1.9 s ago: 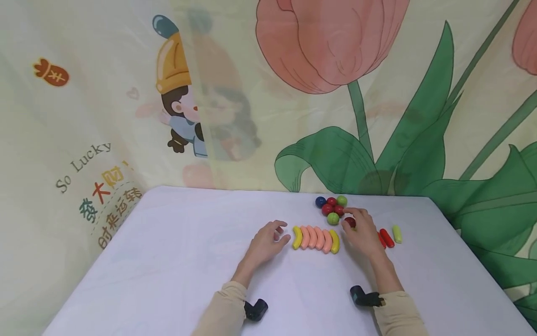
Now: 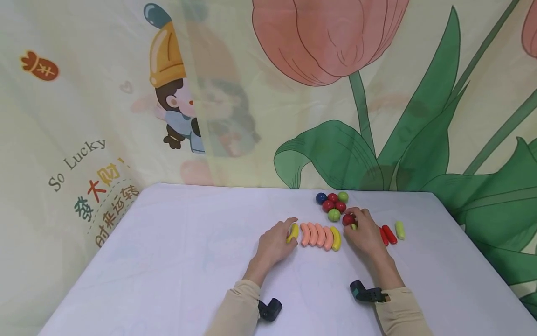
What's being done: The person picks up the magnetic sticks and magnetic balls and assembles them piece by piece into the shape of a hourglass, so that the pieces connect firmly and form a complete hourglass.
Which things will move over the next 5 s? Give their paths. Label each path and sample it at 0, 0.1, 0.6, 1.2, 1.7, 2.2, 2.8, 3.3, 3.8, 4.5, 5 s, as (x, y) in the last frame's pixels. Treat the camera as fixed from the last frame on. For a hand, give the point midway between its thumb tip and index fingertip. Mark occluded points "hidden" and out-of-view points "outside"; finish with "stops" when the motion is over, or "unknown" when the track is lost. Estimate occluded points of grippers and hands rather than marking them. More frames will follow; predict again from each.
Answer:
yellow curved magnetic stick: (294, 232) (294, 233) (291, 235) (288, 235) (282, 232) (283, 233) (282, 240) (281, 242) (276, 243) stops
left hand: (294, 230) (294, 231) (295, 237) (290, 236) (286, 232) (286, 233) (287, 234) (285, 236) (280, 238) stops

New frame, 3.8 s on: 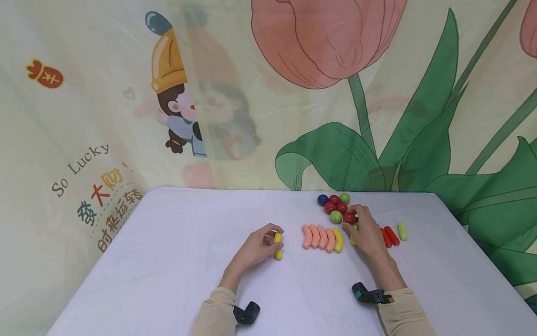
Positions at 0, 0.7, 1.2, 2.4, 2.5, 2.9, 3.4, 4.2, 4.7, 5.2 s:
yellow curved magnetic stick: (278, 245) (277, 249) (276, 248) (274, 247) (274, 248) (276, 253) (280, 254) (280, 258) (277, 263) (274, 266)
red magnetic ball: (349, 218) (349, 218) (348, 217) (328, 217) (326, 218) (316, 222) (304, 227) (292, 236) (287, 241) (285, 244)
right hand: (346, 219) (345, 218) (344, 217) (325, 217) (322, 217) (312, 222) (302, 229) (290, 238) (285, 243) (282, 247)

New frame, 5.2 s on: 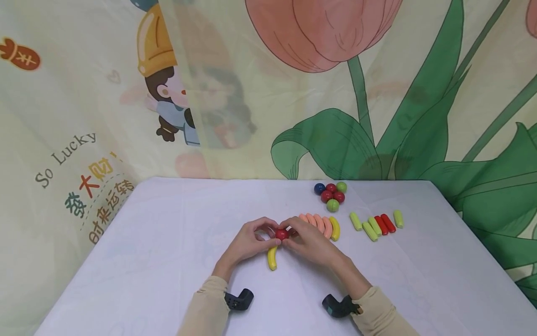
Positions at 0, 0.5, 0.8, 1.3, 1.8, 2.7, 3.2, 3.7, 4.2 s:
red magnetic ball: (282, 234) (280, 233) (276, 229) (275, 229) (273, 228) (274, 228) (274, 229) (274, 230) (276, 235)
pink curved magnetic stick: (305, 218) (305, 218) (305, 218) (305, 218) (304, 225) (305, 229) (304, 227) (301, 231) (300, 234)
right hand: (279, 237) (282, 233) (294, 222) (300, 228) (302, 229) (302, 225) (301, 228) (297, 232) (292, 235)

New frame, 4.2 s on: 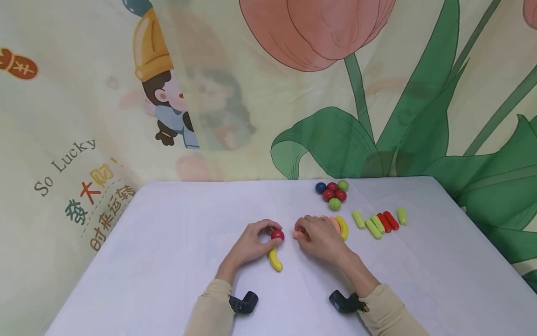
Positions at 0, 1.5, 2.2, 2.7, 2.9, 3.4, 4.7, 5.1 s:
yellow curved magnetic stick: (274, 259) (283, 262) (283, 254) (284, 259) stops
right hand: (294, 236) (289, 237) (286, 261) (288, 250) (293, 235) (297, 236) (312, 215) (321, 209)

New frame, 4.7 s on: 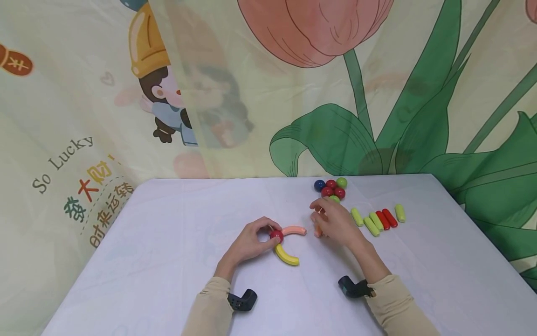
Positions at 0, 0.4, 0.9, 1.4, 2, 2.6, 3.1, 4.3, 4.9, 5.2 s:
green magnetic ball: (334, 200) (333, 200) (332, 201) (333, 202) (332, 204) (332, 205) (333, 205) (334, 204) (327, 206) (322, 207)
right hand: (311, 213) (320, 206) (331, 202) (333, 201) (333, 205) (333, 205) (333, 204) (333, 202) (325, 206) (320, 208)

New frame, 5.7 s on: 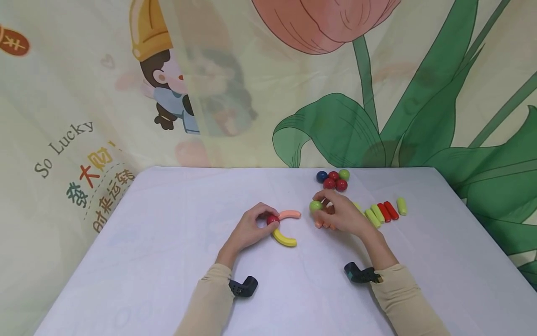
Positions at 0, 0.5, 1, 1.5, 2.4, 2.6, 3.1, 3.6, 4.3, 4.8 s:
pink curved magnetic stick: (289, 214) (290, 213) (289, 214) (289, 214) (289, 215) (287, 217) (281, 220) stops
green magnetic ball: (315, 206) (310, 211) (307, 217) (307, 217) (304, 217) (303, 218) (297, 222) stops
right hand: (313, 208) (308, 213) (307, 218) (306, 219) (304, 218) (302, 219) (298, 223) (302, 216) (335, 206) (338, 212)

